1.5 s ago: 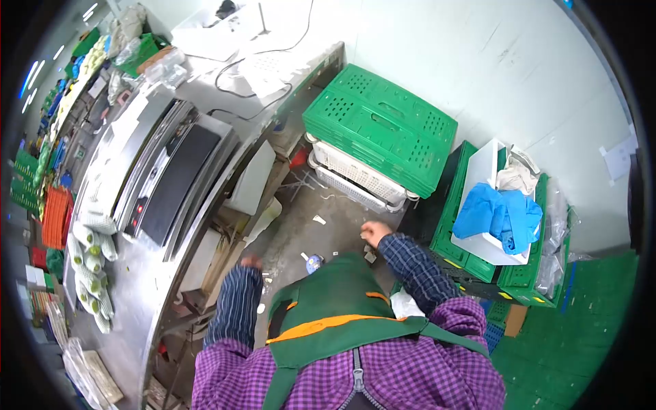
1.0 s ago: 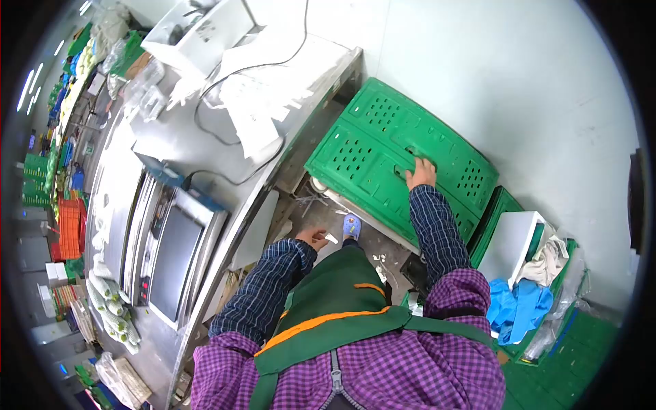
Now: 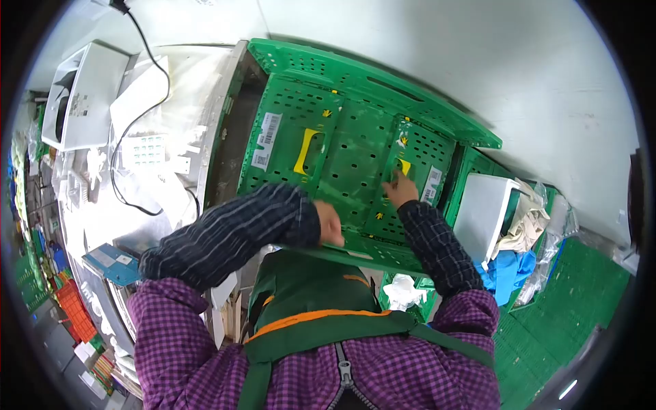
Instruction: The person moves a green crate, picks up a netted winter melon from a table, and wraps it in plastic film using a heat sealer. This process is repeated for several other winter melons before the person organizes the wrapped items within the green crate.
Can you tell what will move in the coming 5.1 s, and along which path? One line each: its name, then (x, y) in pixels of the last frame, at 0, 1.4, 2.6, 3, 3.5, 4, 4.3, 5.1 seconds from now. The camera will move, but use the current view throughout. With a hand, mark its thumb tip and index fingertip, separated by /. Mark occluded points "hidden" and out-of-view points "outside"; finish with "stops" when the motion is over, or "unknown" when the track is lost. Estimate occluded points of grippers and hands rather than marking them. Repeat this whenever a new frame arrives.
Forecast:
green folding plastic crate: (354, 159) (127, 344) stops
netted winter melon: hidden hidden (123, 374) (121, 332) (121, 329) (122, 330) (150, 350) (218, 332)
clear plastic wrapping film: hidden hidden hidden hidden (150, 321) (130, 318) (152, 337) (147, 321)
left hand: (340, 249)/(332, 241) (163, 270)/(151, 259) (135, 393)/(131, 379) (124, 356)/(128, 349) (147, 361)/(148, 361) (132, 354)/(116, 348) (141, 373)/(152, 365) (210, 367)/(213, 365)
right hand: (383, 184)/(393, 175) (352, 150)/(358, 129) (106, 351)/(99, 332) (101, 330)/(106, 316) (121, 322)/(120, 316) (116, 332)/(98, 325) (124, 345)/(130, 334) (207, 314)/(208, 310)

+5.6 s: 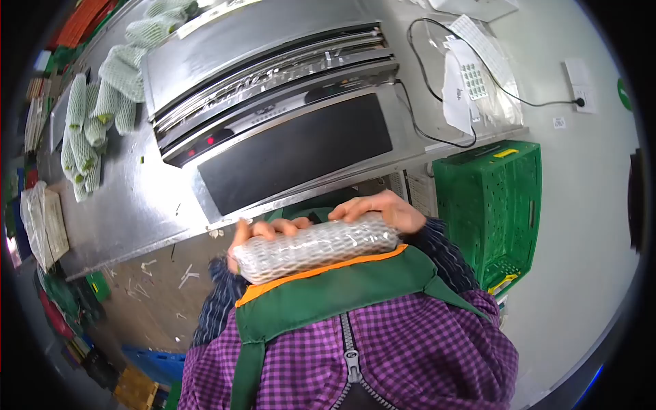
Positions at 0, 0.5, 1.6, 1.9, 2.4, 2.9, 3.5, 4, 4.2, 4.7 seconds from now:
netted winter melon: (316, 248) (499, 186) hidden hidden hidden hidden hidden hidden hidden hidden
netted winter melon: (76, 102) hidden (70, 102) (110, 65) (225, 44) (225, 44) (254, 135) (291, 181) (299, 201) (312, 232)
clear plastic wrapping film: (277, 87) (277, 87) (277, 87) (277, 87) (277, 87) (226, 36) (273, 122) (271, 92) stops
left hand: (236, 223)/(273, 233) (403, 112)/(406, 97) (79, 107)/(66, 115) (85, 97)/(104, 84) (162, 98)/(155, 95) (111, 92)/(112, 79) (202, 121)/(235, 152) (216, 203)/(224, 211) (227, 214)/(234, 223) (249, 178)/(270, 202)
right hand: (372, 215)/(347, 216) (507, 207)/(484, 192) (503, 108)/(507, 102) (233, 15)/outside (308, 40)/(316, 17) outside (309, 109)/(295, 95) (358, 140)/(361, 152) (362, 179)/(357, 183) (346, 172)/(340, 197)

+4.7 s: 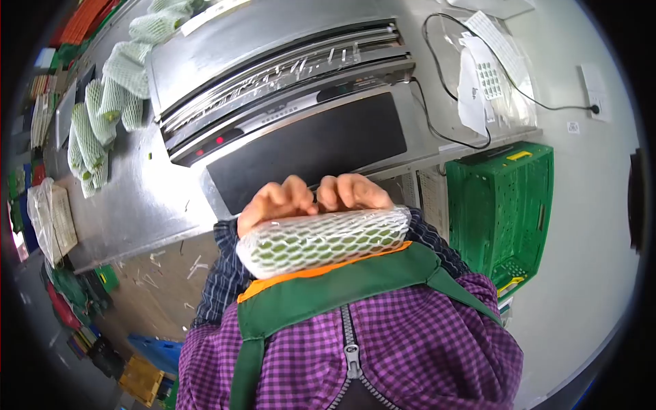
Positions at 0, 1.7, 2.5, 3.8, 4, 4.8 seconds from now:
netted winter melon: (84, 135) (79, 135) (233, 38) (256, 116) (277, 159) (284, 204)
clear plastic wrapping film: (287, 82) (287, 82) (287, 82) (282, 113) (264, 95) (264, 95)
left hand: (259, 185)/(280, 211) (98, 155)/(76, 154) (186, 86)/(179, 23) (190, 113)/(222, 134) (224, 155)/(258, 186) (209, 214)/(223, 220)
right hand: (359, 180)/(352, 206) (524, 117)/(530, 116) (297, 27)/outside (333, 75)/(322, 74) (347, 148)/(334, 129) (376, 151)/(379, 150)

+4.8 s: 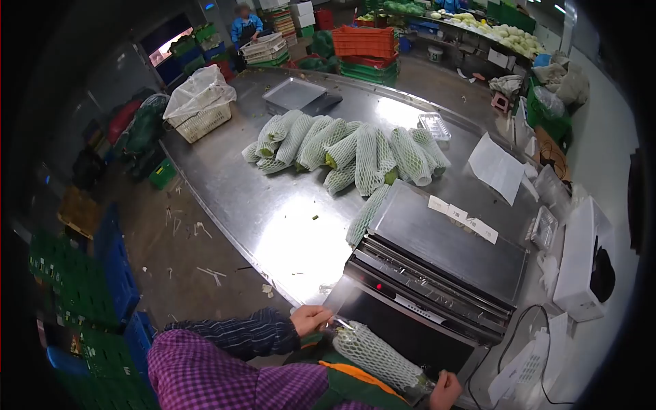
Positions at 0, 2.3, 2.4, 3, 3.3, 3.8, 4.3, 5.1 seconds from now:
netted winter melon: (321, 143) (321, 143) (323, 134) (400, 171) (464, 263) (460, 260) (457, 260) (392, 355)
clear plastic wrapping film: (430, 284) (430, 284) (430, 284) (430, 284) (430, 284) (427, 291) (452, 257) (424, 290)

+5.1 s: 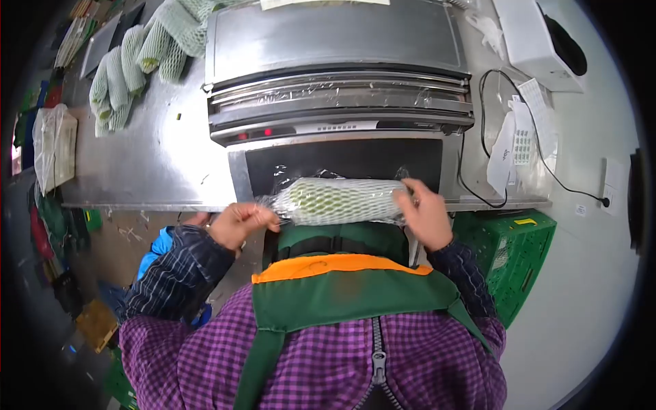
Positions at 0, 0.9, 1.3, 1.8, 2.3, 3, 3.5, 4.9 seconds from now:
netted winter melon: (340, 201) (364, 271) (445, 241) hidden hidden hidden hidden hidden
netted winter melon: (154, 46) hidden hidden hidden hidden (219, 50) (345, 61) (341, 198)
left hand: (268, 216)/(274, 223) (284, 220)/(337, 243) (482, 180)/(478, 185) (433, 158)/(433, 149) unknown
right hand: (401, 194)/(406, 184) (421, 250)/(378, 243) (465, 266)/(449, 238) (502, 273)/(502, 274) unknown

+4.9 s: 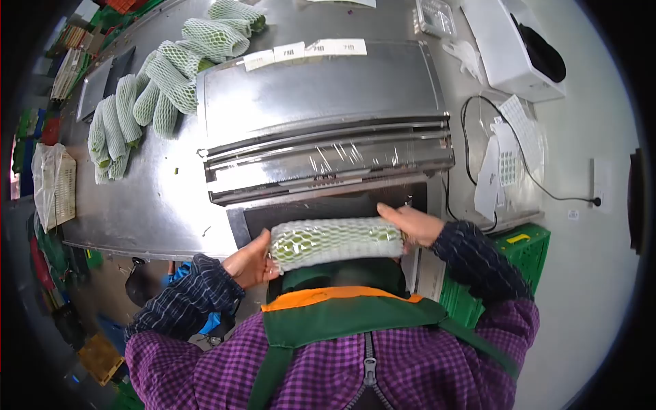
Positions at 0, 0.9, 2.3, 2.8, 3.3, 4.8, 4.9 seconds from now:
netted winter melon: (336, 242) (328, 260) (501, 316) hidden hidden hidden hidden
netted winter melon: (171, 82) (171, 82) (171, 82) (171, 82) (168, 80) (306, 101) (306, 101)
clear plastic wrapping film: (333, 159) (333, 159) (333, 159) (333, 159) (333, 159) (305, 89) (308, 77)
left hand: (265, 229)/(290, 250) (262, 262)/(267, 269) (447, 260)/(447, 245) (217, 140)/(214, 130) (190, 87)/(178, 101) (186, 125)/(179, 101) (226, 112)/(210, 69)
right hand: (382, 211)/(382, 239) (379, 247)/(373, 249) (487, 324)/(496, 315) (493, 306)/(499, 306) (516, 213)/(516, 206) (430, 70)/(422, 55) (394, 70)/(393, 44)

